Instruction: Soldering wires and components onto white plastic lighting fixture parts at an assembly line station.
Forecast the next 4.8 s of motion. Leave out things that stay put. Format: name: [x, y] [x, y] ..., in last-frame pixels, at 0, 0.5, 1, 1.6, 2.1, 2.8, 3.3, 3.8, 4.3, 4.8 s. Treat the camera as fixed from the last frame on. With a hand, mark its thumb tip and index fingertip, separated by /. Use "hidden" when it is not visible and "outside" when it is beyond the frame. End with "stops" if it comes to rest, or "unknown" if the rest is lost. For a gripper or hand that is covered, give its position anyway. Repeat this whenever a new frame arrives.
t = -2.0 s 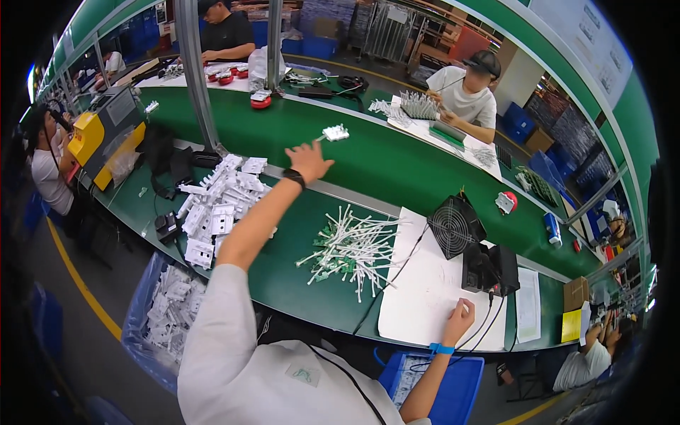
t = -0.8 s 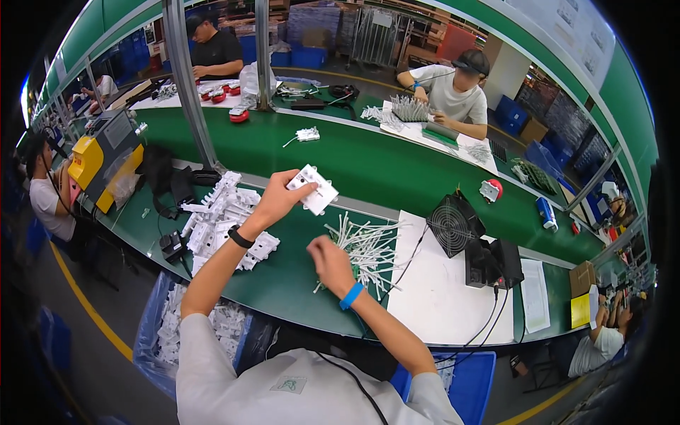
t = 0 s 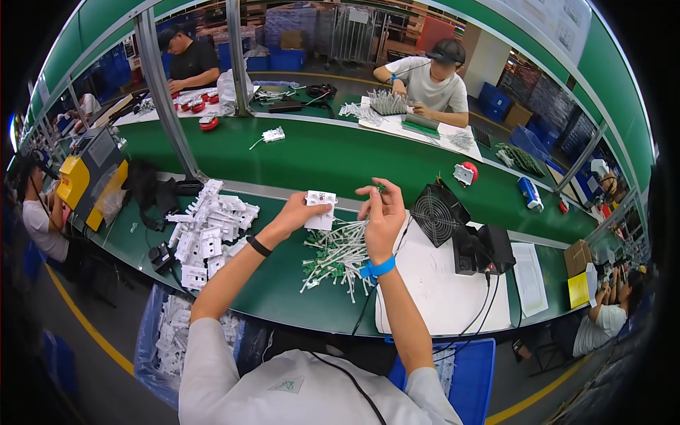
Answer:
white plastic fixture housing: [320, 210] [327, 222] [323, 237] [327, 242] [344, 235] [315, 238] [380, 237] [417, 248] stops
small green circuit board with white wire: [377, 190] [347, 213] [336, 228] [339, 241] [355, 241] [323, 239] [380, 239] [420, 251] [422, 247] [418, 251]
black soldering iron: [486, 258] [486, 258] [486, 258] [486, 258] [486, 258] [486, 258] [486, 258] [488, 251] [493, 277] [460, 264]
left hand: [328, 206]/[328, 201] [337, 224]/[335, 216] [332, 244]/[329, 235] [334, 236]/[327, 235] [352, 228]/[343, 227] [325, 235]/[315, 233] [377, 243]/[373, 227] [418, 254]/[418, 244] [411, 259]/[418, 237] [398, 257]/[415, 247]
right hand: [374, 189]/[375, 176] [346, 212]/[344, 201] [343, 229]/[342, 227] [344, 244]/[348, 244] [362, 248]/[363, 239] [376, 223]/[373, 213] [398, 249]/[396, 234] [475, 241]/[485, 248] [475, 267]/[478, 268] [446, 260]/[448, 264]

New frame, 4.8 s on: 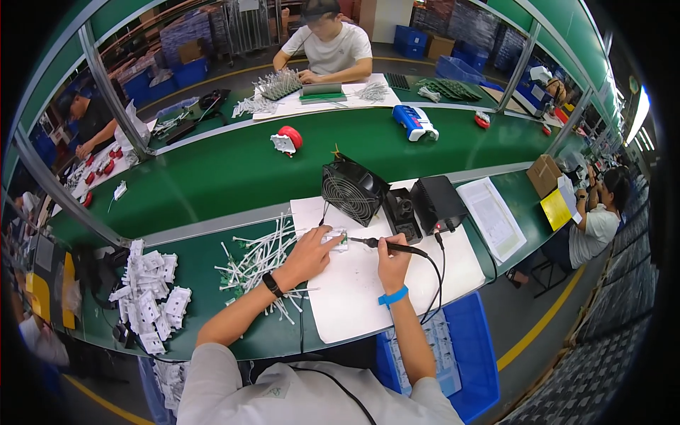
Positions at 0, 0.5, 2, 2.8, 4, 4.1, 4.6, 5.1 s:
white plastic fixture housing: [337, 240] [336, 240] [335, 240] [335, 239] [338, 222] [340, 222] stops
small green circuit board with white wire: [344, 239] [343, 237] [342, 239] [342, 238] [343, 218] stops
black soldering iron: [389, 245] [383, 244] [383, 254] [384, 255] [379, 250] [375, 244] stops
left hand: [324, 252]/[340, 235] [325, 253]/[340, 234] [325, 253]/[341, 236] [325, 251]/[340, 236] [341, 241]/[339, 223] [338, 241]/[338, 222] stops
right hand: [379, 238]/[383, 242] [377, 238]/[380, 240] [380, 245]/[386, 249] [377, 246]/[383, 248] [372, 239]/[379, 241] [367, 232]/[373, 235] stops

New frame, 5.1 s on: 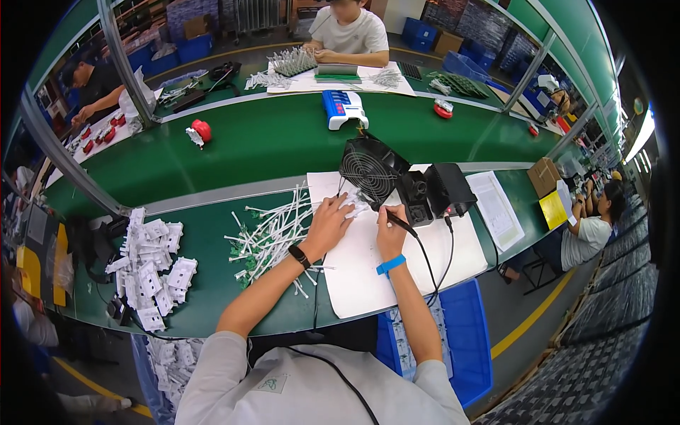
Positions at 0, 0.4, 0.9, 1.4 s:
right hand: [380, 207]/[383, 211] [378, 206]/[382, 211] [382, 207]/[384, 211] [394, 214]/[397, 218]

